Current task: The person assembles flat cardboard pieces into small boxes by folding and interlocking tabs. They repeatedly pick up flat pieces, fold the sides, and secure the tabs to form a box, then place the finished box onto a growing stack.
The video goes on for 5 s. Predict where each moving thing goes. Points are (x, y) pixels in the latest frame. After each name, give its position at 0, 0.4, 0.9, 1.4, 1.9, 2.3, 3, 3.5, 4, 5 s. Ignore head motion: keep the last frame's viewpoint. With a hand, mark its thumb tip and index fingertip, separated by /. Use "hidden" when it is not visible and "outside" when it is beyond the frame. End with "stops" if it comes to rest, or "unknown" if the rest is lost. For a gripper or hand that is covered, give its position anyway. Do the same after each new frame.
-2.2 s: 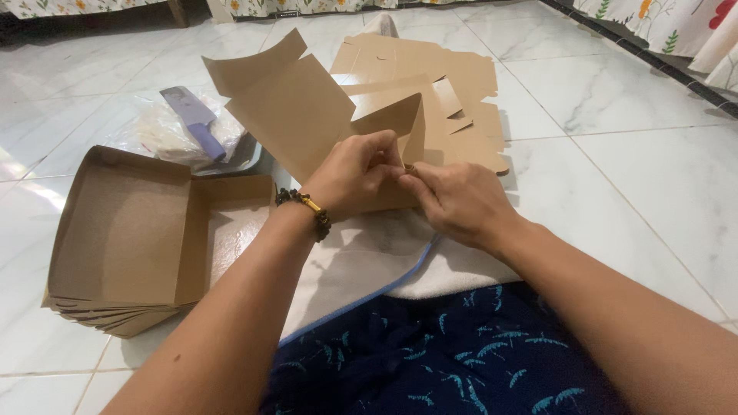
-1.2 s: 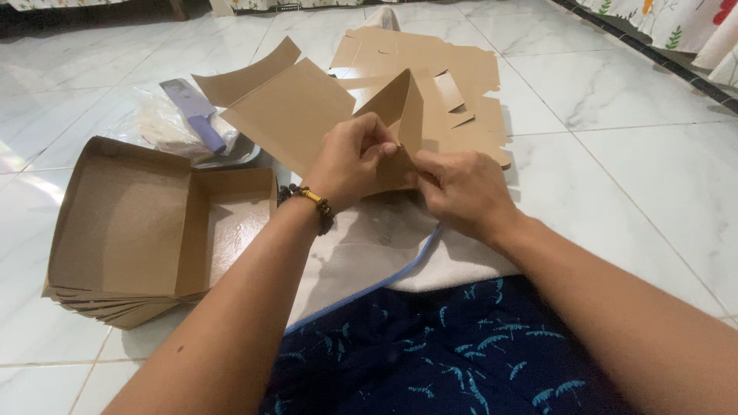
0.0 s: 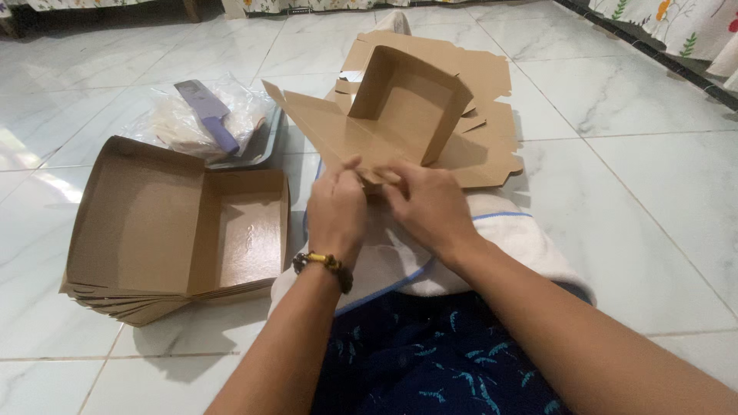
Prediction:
brown cardboard clamshell box: (381, 121) (396, 128) (392, 130) (379, 114) (372, 107) (374, 105) (366, 130) (361, 139) (359, 143) (351, 152)
left hand: (347, 177)/(357, 161) (390, 210)/(388, 193) (420, 184)/(416, 191) (434, 186)/(423, 184) (432, 184)/(422, 189) (427, 181)/(421, 187) (421, 194)/(422, 190) (432, 190)/(430, 192) (438, 175)/(444, 188) (436, 173)/(429, 174)
right hand: (383, 186)/(375, 156) (441, 177)/(431, 174) (445, 184)/(444, 174) (439, 181)/(437, 186) (430, 185)/(430, 190) (435, 185)/(434, 188) (437, 197)/(440, 195) (445, 188)/(442, 182) (443, 179)/(445, 173) (447, 196)/(451, 164)

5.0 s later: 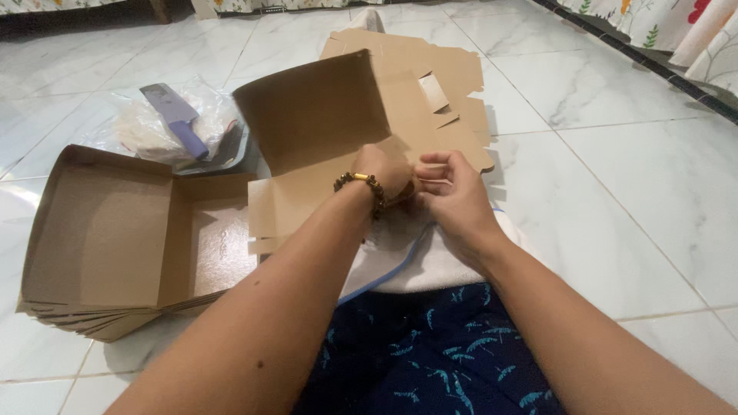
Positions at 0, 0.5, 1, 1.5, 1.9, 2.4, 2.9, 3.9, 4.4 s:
brown cardboard clamshell box: (323, 150) (327, 142) (334, 136) (353, 136) (361, 137) (407, 130) (406, 126) (349, 116) (359, 115)
left hand: (410, 168)/(403, 170) (261, 175)/(271, 167) (287, 180)/(275, 166) (312, 163)/(297, 157) (308, 190)/(308, 196) (323, 144)/(329, 158) (339, 190)/(357, 184) (334, 113)/(330, 118) (348, 118)/(340, 116)
right hand: (421, 192)/(424, 159) (382, 208)/(367, 184) (369, 198)/(350, 195) (373, 172)/(372, 173) (371, 189)/(372, 185) (369, 134)/(353, 146) (384, 141)/(377, 138) (359, 118)/(356, 90) (388, 110)/(386, 100)

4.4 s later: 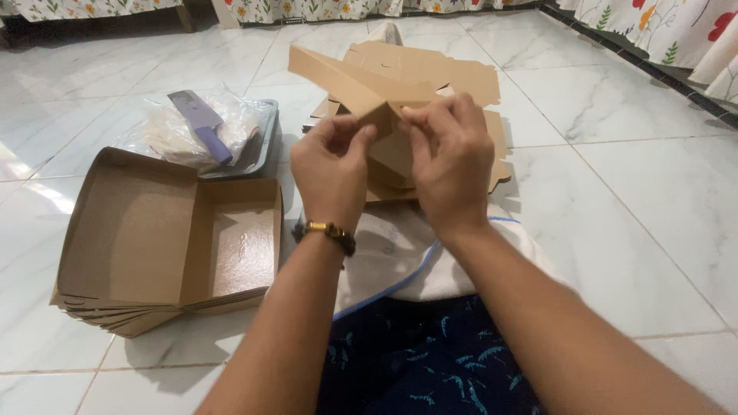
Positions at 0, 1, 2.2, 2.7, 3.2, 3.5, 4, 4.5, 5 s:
brown cardboard clamshell box: (381, 124) (381, 97) (300, 164) (295, 163) (300, 170) (301, 182) (307, 178) (312, 167) (314, 153)
left hand: (369, 128)/(361, 125) (378, 75)/(373, 76) (389, 126)/(387, 136) (386, 130)/(387, 135) (394, 132)/(394, 134) (385, 128)/(391, 131) (383, 116)/(388, 135) (386, 93)/(388, 109) (405, 102)/(399, 126)
right hand: (410, 121)/(409, 111) (398, 78)/(398, 78) (401, 133)/(399, 135) (396, 140)/(401, 140) (402, 141)/(412, 138) (405, 120)/(397, 129) (390, 140)/(384, 133) (383, 155)/(371, 155) (371, 184)/(362, 163)

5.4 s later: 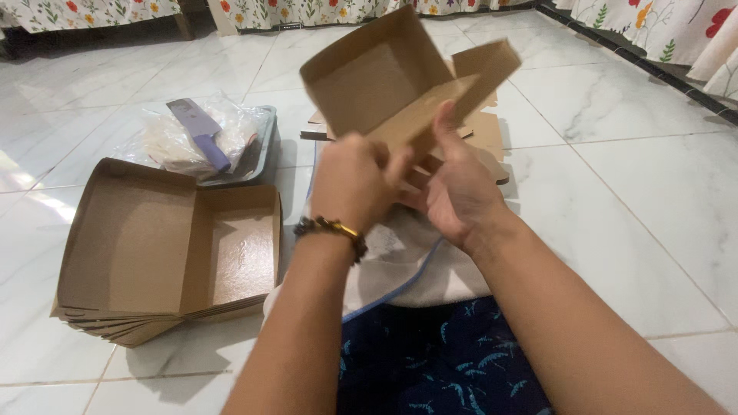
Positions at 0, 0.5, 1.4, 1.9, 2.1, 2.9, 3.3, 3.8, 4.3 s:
brown cardboard clamshell box: (404, 98) (371, 131) (321, 170) (296, 198) (259, 204) (334, 194) (335, 195) (326, 197) (272, 189)
left hand: (410, 152)/(392, 168) (287, 104)/(309, 136) (267, 159)/(310, 150) (236, 179)/(281, 172) (218, 186)/(264, 180) (275, 154)/(277, 146) (294, 146)/(294, 145) (227, 124)/(164, 135) (155, 171)/(210, 157)
right hand: (442, 122)/(407, 130) (462, 142)/(445, 136) (380, 179)/(385, 171) (310, 179)/(313, 210) (293, 202)/(308, 207) (370, 148)/(331, 145) (370, 154)/(332, 148) (359, 142)/(328, 142) (286, 157)/(259, 164)

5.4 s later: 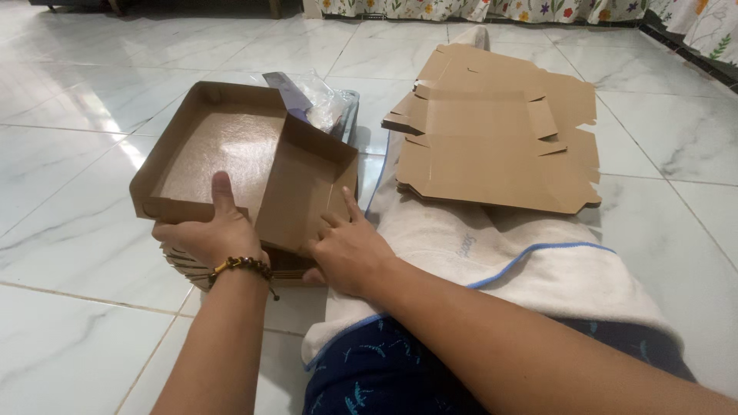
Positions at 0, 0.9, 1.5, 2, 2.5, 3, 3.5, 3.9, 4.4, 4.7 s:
brown cardboard clamshell box: (254, 167) (255, 191) (258, 193) (260, 200) (256, 210) (224, 215) (202, 223) (195, 218) (199, 226) (203, 229)
stack of nested cardboard boxes: (236, 248) (236, 248) (236, 248) (259, 220) (252, 220) (231, 220) (220, 233) (212, 230) (213, 234) (216, 236)
left hand: (226, 177)/(177, 209) (313, 237)/(286, 185) (308, 232)/(297, 187) (314, 236)/(311, 204) (314, 281)/(301, 226) (290, 281)/(295, 262) (278, 248)/(262, 275) (262, 238)/(257, 249) (265, 254)/(269, 258) (279, 249)/(272, 263)
right hand: (310, 275)/(314, 250) (329, 275)/(328, 278) (336, 285)/(321, 284) (307, 292)/(317, 290) (317, 283)/(316, 275) (333, 243)/(324, 224) (330, 283)/(285, 249) (325, 280)/(281, 242) (324, 285)/(281, 245) (329, 278)/(287, 242)

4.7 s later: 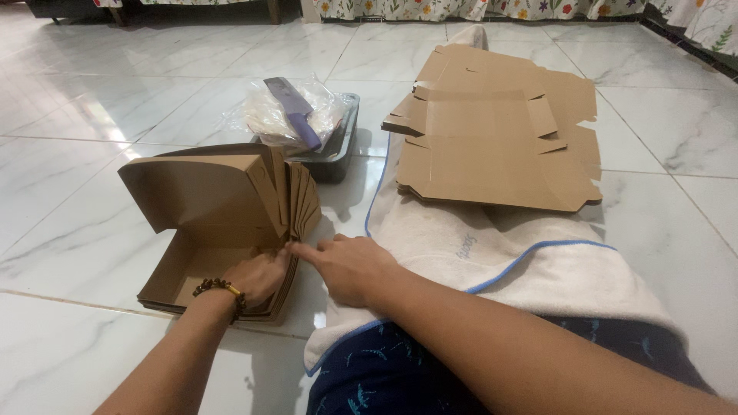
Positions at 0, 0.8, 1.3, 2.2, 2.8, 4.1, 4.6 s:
brown cardboard clamshell box: (213, 228) (244, 221) (214, 241) (204, 202) (210, 200) stops
stack of nested cardboard boxes: (227, 235) (247, 225) (208, 243) (196, 213) (203, 212) stops
left hand: (287, 249)/(280, 262) (323, 300)/(318, 260) (319, 257)/(318, 257) (292, 246)/(287, 229) (383, 173)/(368, 164) (423, 169)/(417, 172) (384, 168)/(369, 164)
right hand: (337, 278)/(295, 242) (348, 263)/(338, 209) (345, 258)/(342, 250) (342, 259)/(340, 251) (427, 191)/(417, 166) (463, 197)/(463, 201) (543, 170)/(529, 164)

